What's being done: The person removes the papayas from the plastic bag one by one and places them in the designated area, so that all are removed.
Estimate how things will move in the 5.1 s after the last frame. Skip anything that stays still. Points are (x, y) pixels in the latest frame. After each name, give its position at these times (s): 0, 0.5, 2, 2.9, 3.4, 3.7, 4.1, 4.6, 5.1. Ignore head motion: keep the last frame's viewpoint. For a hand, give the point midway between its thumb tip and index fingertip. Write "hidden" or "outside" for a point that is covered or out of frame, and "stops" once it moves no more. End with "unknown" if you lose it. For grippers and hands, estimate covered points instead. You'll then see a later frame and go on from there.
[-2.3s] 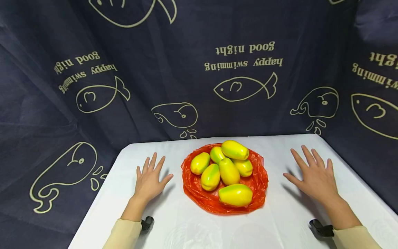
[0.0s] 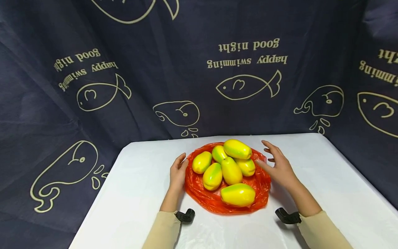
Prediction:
yellow-green papaya: (238, 149) (238, 149) (237, 149) (250, 143) (261, 141) (266, 143) (275, 145) (280, 151) (281, 154)
right hand: (261, 151) (254, 149) (242, 149) (256, 144) (268, 142) (273, 144) (283, 147) (288, 152) (289, 156)

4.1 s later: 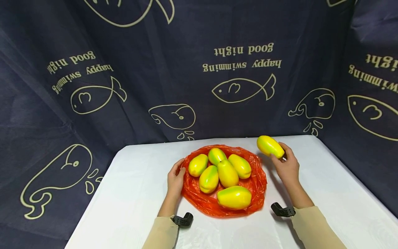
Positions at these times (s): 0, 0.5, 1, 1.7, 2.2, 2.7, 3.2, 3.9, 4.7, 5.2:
yellow-green papaya: (271, 147) (275, 153) (276, 156) stops
right hand: (277, 149) (283, 154) (284, 157) (283, 158) (282, 158) (281, 158) (283, 154) (263, 147) (243, 154) (228, 160)

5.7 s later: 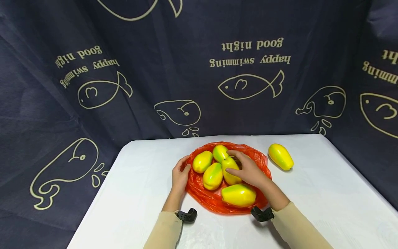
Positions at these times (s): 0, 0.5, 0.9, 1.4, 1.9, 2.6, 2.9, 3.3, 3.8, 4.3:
yellow-green papaya: (231, 171) (231, 171) (231, 171) (232, 171) (233, 170) (235, 166) (239, 163) (245, 159) (255, 153) (271, 148)
right hand: (227, 161) (226, 164) (227, 164) (228, 164) (230, 162) (238, 157) (243, 155) (250, 151) (261, 146) (279, 142)

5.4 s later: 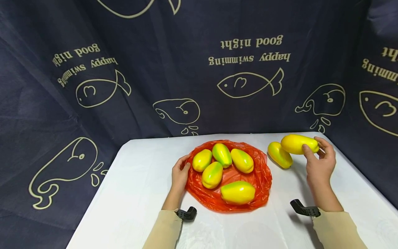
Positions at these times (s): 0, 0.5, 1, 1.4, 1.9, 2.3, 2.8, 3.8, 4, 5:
yellow-green papaya: (299, 145) (309, 150) (309, 154) (305, 157) (300, 157) stops
right hand: (312, 142) (324, 148) (323, 154) (317, 158) (309, 159) (309, 158) (312, 158) (312, 149) (310, 148) (280, 153)

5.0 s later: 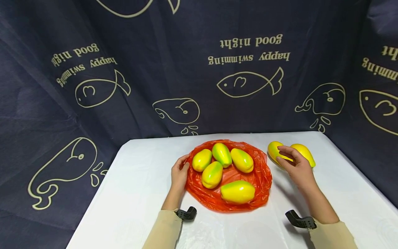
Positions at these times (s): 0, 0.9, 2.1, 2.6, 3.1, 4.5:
yellow-green papaya: (238, 192) (238, 192) (238, 192) (238, 191) (238, 191) (243, 167)
right hand: (280, 153) (257, 172) (240, 188) (240, 188) (240, 188) (247, 164)

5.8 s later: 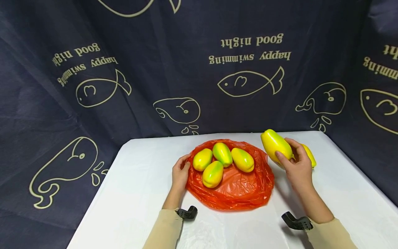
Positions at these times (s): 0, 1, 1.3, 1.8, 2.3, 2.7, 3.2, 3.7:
yellow-green papaya: (277, 147) (305, 143) (313, 144) (322, 147) (326, 153) (326, 157) (323, 160) (322, 162)
right hand: (283, 145) (313, 143) (321, 144) (331, 147) (334, 153) (334, 156) (332, 158) (329, 159)

